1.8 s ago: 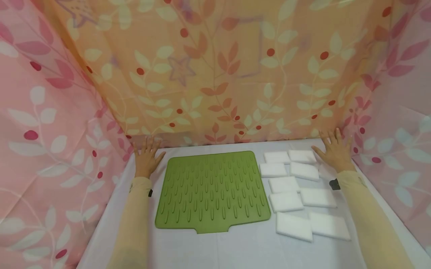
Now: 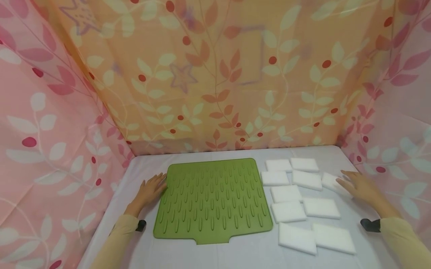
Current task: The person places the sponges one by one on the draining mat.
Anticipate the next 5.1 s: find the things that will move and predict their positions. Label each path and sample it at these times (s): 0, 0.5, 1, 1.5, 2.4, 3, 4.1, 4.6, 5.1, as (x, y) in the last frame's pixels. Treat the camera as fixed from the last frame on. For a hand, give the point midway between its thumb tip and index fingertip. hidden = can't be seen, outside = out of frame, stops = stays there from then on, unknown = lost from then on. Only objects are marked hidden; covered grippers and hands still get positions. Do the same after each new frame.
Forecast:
white rectangular sponge: (335, 185) (338, 184) (339, 183) (331, 176) (297, 167) (281, 164) (259, 163) (252, 164) (247, 164)
right hand: (341, 177) (344, 187) (346, 186) (339, 179) (303, 169) (286, 166) (262, 163) (254, 163) (249, 164)

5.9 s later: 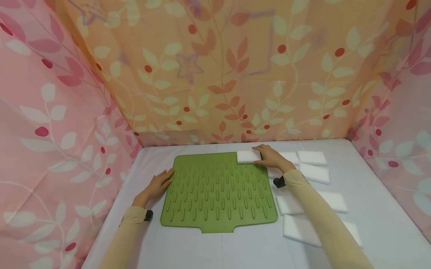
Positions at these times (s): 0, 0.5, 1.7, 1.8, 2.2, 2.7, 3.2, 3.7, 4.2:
right hand: (253, 156) (264, 155) (292, 155) (294, 155) (304, 156) (311, 158) (312, 158) (312, 156) (311, 153)

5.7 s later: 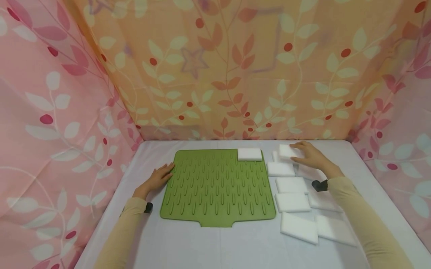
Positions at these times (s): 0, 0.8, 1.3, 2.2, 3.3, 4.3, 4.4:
white rectangular sponge: (291, 152) (271, 157) (261, 161) (251, 167) stops
right hand: (292, 153) (270, 158) (260, 162) (250, 168) (257, 165) (282, 165) (285, 165)

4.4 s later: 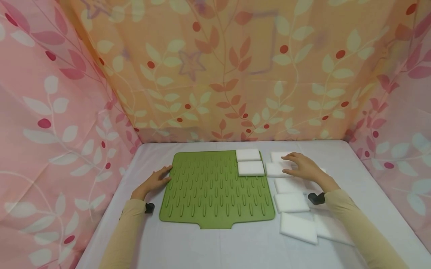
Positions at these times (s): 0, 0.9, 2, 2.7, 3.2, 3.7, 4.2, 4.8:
white rectangular sponge: (314, 172) (314, 172) (315, 173) (314, 168) (307, 167) (298, 167) (288, 168) (276, 172)
right hand: (283, 166) (307, 170) (322, 176) (322, 172) (314, 170) (305, 170) (296, 171) (282, 175)

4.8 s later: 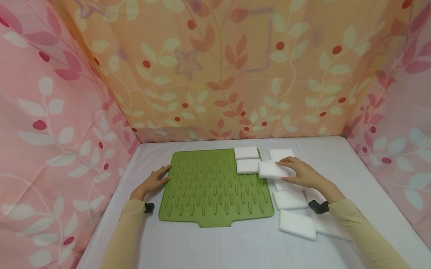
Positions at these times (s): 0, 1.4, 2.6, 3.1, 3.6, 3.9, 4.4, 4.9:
white rectangular sponge: (273, 170) (253, 181) stops
white rectangular sponge: (312, 197) (312, 197) (312, 197) (312, 197) (312, 197) (312, 197) (312, 197) (323, 199)
right hand: (280, 172) (258, 182) (263, 181) (276, 180) (290, 180) (298, 182) (308, 189) (318, 193)

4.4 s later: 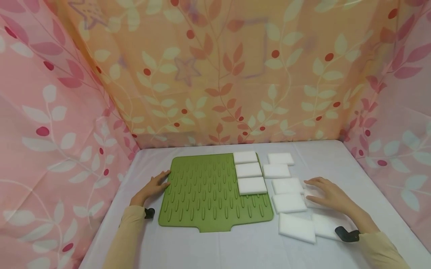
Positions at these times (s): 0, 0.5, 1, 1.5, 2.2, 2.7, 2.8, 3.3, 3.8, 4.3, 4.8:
white rectangular sponge: (317, 200) (319, 199) (321, 197) (321, 197) (321, 192) (313, 188) (310, 187) (299, 187) (286, 190) (275, 194) (265, 200)
right hand: (307, 192) (317, 196) (323, 200) (326, 201) (327, 195) (318, 191) (316, 191) (304, 189) (292, 192) (280, 195) (269, 201)

